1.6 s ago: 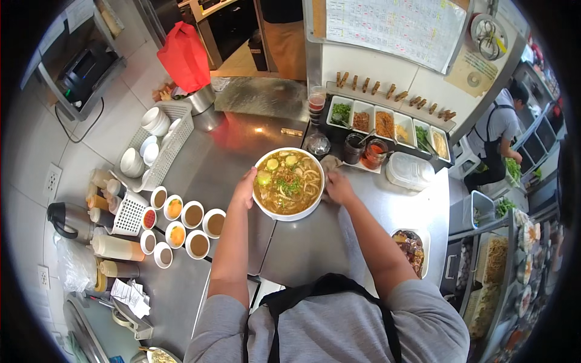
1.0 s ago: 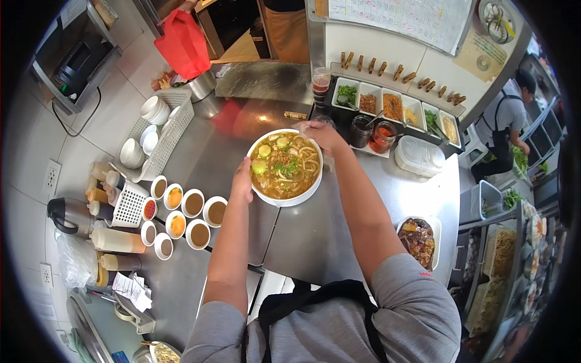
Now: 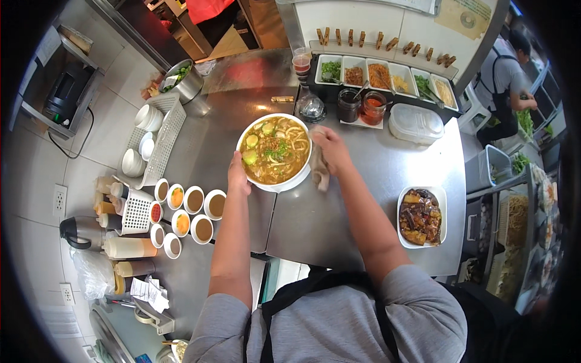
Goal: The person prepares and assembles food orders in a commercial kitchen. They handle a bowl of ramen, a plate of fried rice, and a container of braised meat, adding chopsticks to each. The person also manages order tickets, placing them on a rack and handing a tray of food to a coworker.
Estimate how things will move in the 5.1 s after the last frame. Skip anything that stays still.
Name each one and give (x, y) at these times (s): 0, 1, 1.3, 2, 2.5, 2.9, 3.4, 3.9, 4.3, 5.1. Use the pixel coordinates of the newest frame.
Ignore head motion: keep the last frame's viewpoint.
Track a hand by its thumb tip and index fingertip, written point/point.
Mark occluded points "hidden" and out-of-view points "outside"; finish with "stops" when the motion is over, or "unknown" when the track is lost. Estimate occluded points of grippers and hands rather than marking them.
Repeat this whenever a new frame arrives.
white bowl of noodle soup: (274, 150) (273, 157) (274, 158) (267, 168) (270, 167) (270, 166) (270, 166) (274, 169) (282, 151) (279, 148)
white underplate: (278, 189) (275, 193) (278, 197) (280, 209) (281, 208) (282, 207) (282, 207) (285, 210) (294, 189) (296, 180)
gray-brown wiping cloth: (319, 168) (313, 146) (311, 139) (312, 196) (304, 209) (338, 225) (320, 171) (308, 200) (321, 181) (342, 185)
left hand: (237, 153)/(246, 152) (237, 141)/(247, 144) (234, 151)/(244, 151) (243, 200)/(251, 197) (236, 191)/(250, 182) (239, 201)/(245, 196) (220, 168)/(227, 165) (231, 167)/(246, 165) (269, 179)/(269, 175) (255, 185)/(257, 186)
right hand: (315, 134)/(313, 132) (274, 115)/(273, 116) (306, 141)/(309, 137) (311, 181)/(316, 172) (310, 209)/(303, 203) (330, 219)/(322, 200) (316, 143)/(315, 140) (307, 193)/(307, 187) (322, 163)/(322, 154) (345, 160)/(349, 149)

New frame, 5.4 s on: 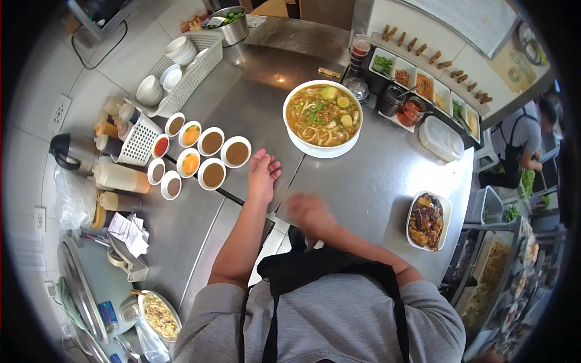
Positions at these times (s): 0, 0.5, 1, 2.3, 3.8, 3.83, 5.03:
gray-brown wiping cloth: (298, 220) (262, 161) (284, 123) (382, 238) (448, 169) (445, 188) (465, 184)
square white dish of braised meat: (428, 221) (428, 221) (428, 221) (427, 220) (411, 161) stops
left hand: (266, 155)/(265, 150) (268, 170)/(276, 166) (294, 141)/(295, 134) (363, 251)/(378, 247) (355, 261)/(358, 248) (351, 261)/(354, 248) (327, 142)/(332, 144)
right hand: (300, 215)/(294, 211) (274, 173)/(268, 157) (350, 178)/(353, 163) (446, 239)/(434, 238) (446, 180)/(453, 170) (452, 179)/(457, 171) (467, 153)/(470, 145)

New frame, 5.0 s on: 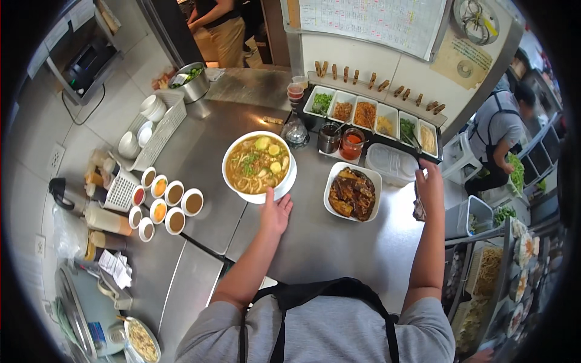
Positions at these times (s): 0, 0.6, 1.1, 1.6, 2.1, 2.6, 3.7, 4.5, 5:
white bowl of noodle soup: (257, 163) (239, 150) (225, 138) (227, 137) (226, 138) (226, 136) (222, 139) (227, 132) (226, 136)
white underplate: (277, 191) (259, 180) (247, 161) (249, 161) (247, 157) (247, 155) (244, 159) (249, 155) (247, 155)
wooden clothespin: (273, 121) (273, 121) (324, 100) (389, 80) (402, 81) (419, 88) hidden hidden hidden
left hand: (267, 188)/(277, 189) (240, 179)/(249, 179) (223, 166)/(236, 168) (224, 164)/(235, 168) (217, 163)/(231, 168) (215, 163)/(229, 170) (226, 161)/(232, 167) (230, 159)/(238, 165) (219, 163)/(231, 169)
right hand: (418, 172)/(423, 162) (289, 119)/(287, 119) (281, 116)/(282, 115) (398, 81)/(401, 78) (406, 81)/(408, 78) (424, 88)/(424, 85) (433, 102)/(432, 99) (423, 99)/(422, 95) (409, 90)/(406, 90)

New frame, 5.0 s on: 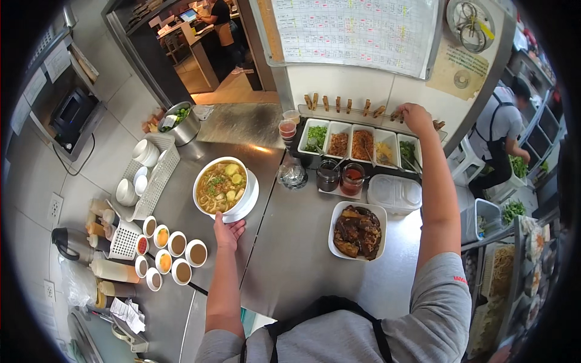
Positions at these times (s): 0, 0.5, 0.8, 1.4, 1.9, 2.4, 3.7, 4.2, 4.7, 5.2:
white bowl of noodle soup: (221, 187) (214, 169) stops
white underplate: (245, 205) (213, 197) stops
white bowl of fried rice: outside outside outside outside outside outside (235, 264) (255, 212) (259, 205) (259, 205)
wooden clothespin: (140, 362) (140, 362) (140, 362) (140, 362) (142, 362) (143, 361) (282, 243) (285, 188) (249, 154) (253, 158)
left hand: (218, 211)/(232, 214) (225, 211)/(233, 213) (234, 244)/(235, 241) outside outside outside (236, 290)/(235, 275) (263, 238)/(264, 232) (258, 240)/(264, 240) (228, 231)/(234, 232)
right hand: (405, 110)/(402, 110) (331, 146)/(325, 139) (278, 220)/(280, 200) (254, 251)/(250, 238) (253, 207)/(255, 200) (244, 196)/(244, 190) (249, 199)/(252, 200) (294, 179)/(296, 174) (260, 142)/(258, 144) (259, 146)/(264, 141)

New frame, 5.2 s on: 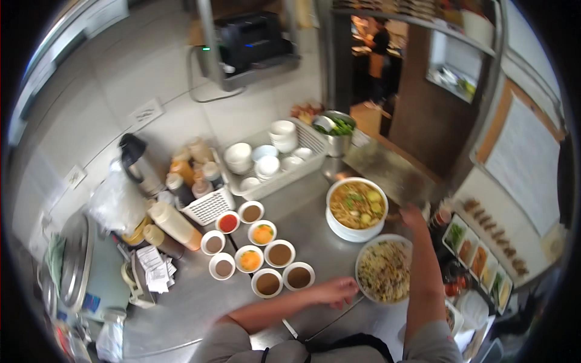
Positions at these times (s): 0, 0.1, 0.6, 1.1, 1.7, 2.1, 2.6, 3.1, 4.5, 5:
white paper order ticket: hidden hidden outside outside (358, 290) (356, 332) (360, 327) (361, 326) (348, 319) (206, 4)
left hand: (356, 280)/(355, 281) (329, 218)/(329, 225) outside (203, 4)/(201, 5) (342, 303)/(343, 295) (346, 342)/(344, 325) (354, 343)/(352, 334) (354, 343)/(351, 334) (333, 320)/(344, 310) (184, 19)/outside
right hand: (402, 209)/(405, 206) (409, 209)/(412, 203) (370, 282)/(364, 269) (365, 301)/(362, 287) (368, 313)/(380, 289) (366, 338)/(375, 321) (369, 340)/(365, 336) (375, 338)/(371, 337) (389, 327)/(388, 322) (391, 327)/(391, 323)

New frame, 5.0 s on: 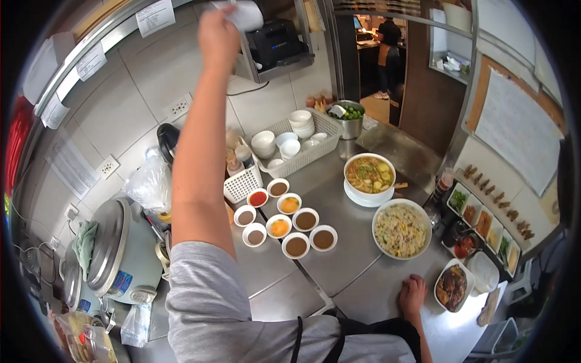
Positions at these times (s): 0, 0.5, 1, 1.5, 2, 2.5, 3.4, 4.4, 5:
white paper order ticket: (243, 15) outside outside outside outside outside outside outside hidden
left hand: (226, 26)/(234, 11) (198, 2)/outside (223, 22)/(211, 21) (332, 46)/(326, 63) (390, 130)/(384, 142) (396, 175)/(394, 188) (363, 205)/(363, 209) (356, 204)/(360, 209) (355, 207)/(357, 212)
right hand: (407, 287)/(407, 283) (407, 288)/(407, 285) (407, 288)/(406, 285) (407, 289)/(406, 286) (407, 288)/(406, 285) (405, 289)/(404, 286) (407, 288)/(407, 285) (417, 210)/(417, 207) (397, 186)/(401, 189)

